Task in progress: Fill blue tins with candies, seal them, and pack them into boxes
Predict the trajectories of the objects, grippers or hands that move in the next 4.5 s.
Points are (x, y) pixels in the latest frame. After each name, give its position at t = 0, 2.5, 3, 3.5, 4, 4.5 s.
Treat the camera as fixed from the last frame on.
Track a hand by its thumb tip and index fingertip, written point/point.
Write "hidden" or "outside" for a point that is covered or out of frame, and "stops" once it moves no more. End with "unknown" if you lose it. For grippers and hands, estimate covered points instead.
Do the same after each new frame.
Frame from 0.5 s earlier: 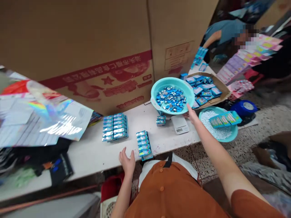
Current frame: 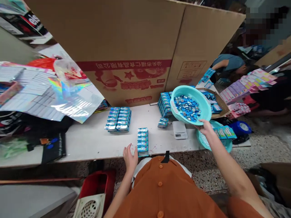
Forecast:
teal basin of blue and silver caps: (190, 105) (237, 147) (242, 152) (205, 117) (181, 94) hidden
left hand: (136, 148)/(132, 144) (150, 130)/(143, 124) unknown
right hand: (199, 121)/(198, 117) (245, 168)/(241, 161) (253, 176)/(248, 174) unknown

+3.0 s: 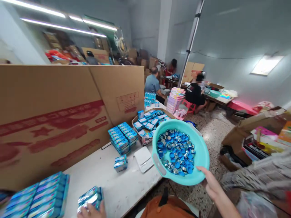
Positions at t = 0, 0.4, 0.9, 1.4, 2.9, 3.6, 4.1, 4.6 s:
teal basin of blue and silver caps: (181, 151) (148, 135) (125, 124) hidden (120, 127) stops
display box packed with blue tins: (90, 201) (90, 201) (90, 201) (90, 201) (90, 201) (90, 201) (90, 201) outside
blue candy tin: (121, 166) (121, 166) (121, 166) (121, 166) (123, 163) outside outside outside
blue candy tin: (120, 160) (120, 160) (120, 160) (120, 160) (123, 158) outside (126, 202) (141, 201)

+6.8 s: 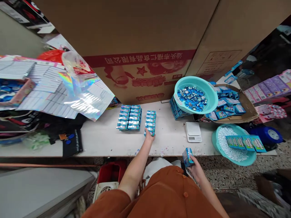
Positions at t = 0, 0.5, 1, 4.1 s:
display box packed with blue tins: (151, 123) (148, 119) (145, 115) (145, 115)
blue candy tin: (150, 133) (147, 128) (144, 122) (144, 122)
blue candy tin: (188, 157) (191, 161) (208, 159) (160, 141)
right hand: (190, 157)/(188, 155) (193, 162)/(191, 158) (213, 159)/(207, 156) (173, 156)/(173, 158)

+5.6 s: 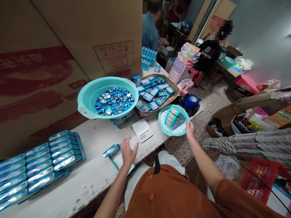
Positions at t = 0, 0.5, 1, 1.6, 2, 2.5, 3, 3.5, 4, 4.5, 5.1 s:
stack of empty teal display boxes: (174, 118) (178, 115) (178, 116) (188, 100) (190, 101) (185, 103) stops
teal basin of white candies: (174, 121) (178, 118) (180, 117) (183, 113) (176, 117) stops
blue candy tin with round opening: hidden hidden hidden hidden hidden hidden hidden hidden (146, 98) (164, 119) (173, 122)
left hand: (137, 143)/(132, 137) (176, 111)/(167, 111) (174, 118)/(168, 116) (181, 110)/(173, 105) (173, 122)/(168, 119) (167, 127)/(163, 126) (154, 110)/(151, 107) (142, 105)/(139, 105) (148, 103)/(144, 98) (166, 119)/(159, 119) (174, 122)/(169, 120)
right hand: (186, 121)/(184, 122) (185, 112)/(181, 115) (183, 112)/(181, 113) (196, 107)/(195, 108) (193, 109)/(192, 111) (193, 111)/(190, 115) (183, 118)/(182, 116) (183, 123)/(181, 123) (179, 122)/(177, 120) (169, 115)/(169, 113) (169, 116)/(170, 120)

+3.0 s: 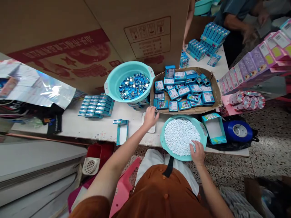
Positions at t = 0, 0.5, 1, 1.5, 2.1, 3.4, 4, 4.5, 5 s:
blue candy tin with round opening: hidden hidden (160, 96) (156, 130) (164, 140) (180, 145) (183, 144) stops
left hand: (158, 113)/(157, 109) (159, 100)/(157, 98) (160, 101)/(159, 95) (156, 131)/(152, 127) (165, 142)/(162, 135) (178, 148)/(181, 141) (183, 149)/(185, 141) (184, 148)/(184, 140) (185, 149)/(187, 141)
right hand: (191, 145)/(191, 141) (185, 150)/(185, 146) (183, 143)/(185, 139) (179, 128)/(182, 125) (177, 129)/(176, 133) (197, 135)/(193, 139) (200, 135)/(193, 138) (199, 135)/(191, 139) (203, 138)/(192, 141)

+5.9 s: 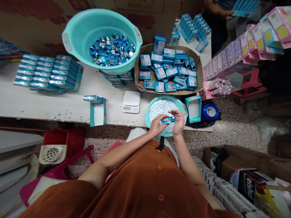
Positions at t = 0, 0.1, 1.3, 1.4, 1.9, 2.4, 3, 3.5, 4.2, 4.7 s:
blue candy tin with round opening: (168, 120) (168, 119) (158, 118) (159, 119) (164, 122) (163, 121) (168, 120) (169, 120) (168, 117) hidden
handful of white candies: hidden hidden (170, 114) (172, 113) (173, 117) (172, 118) (176, 118) hidden hidden hidden
left hand: (167, 123)/(169, 117) (166, 122)/(169, 116) (158, 120)/(158, 114) (158, 121)/(160, 115) (161, 124)/(165, 118) (164, 123)/(167, 116) (166, 123)/(170, 116) stops
right hand: (186, 113)/(174, 111) (186, 113)/(174, 111) (172, 107)/(170, 110) (175, 106)/(173, 109) (179, 108)/(175, 114) (181, 108)/(175, 115) (184, 108)/(179, 116) (187, 109)/(177, 114) (187, 110)/(178, 113) (172, 113)/(173, 112)

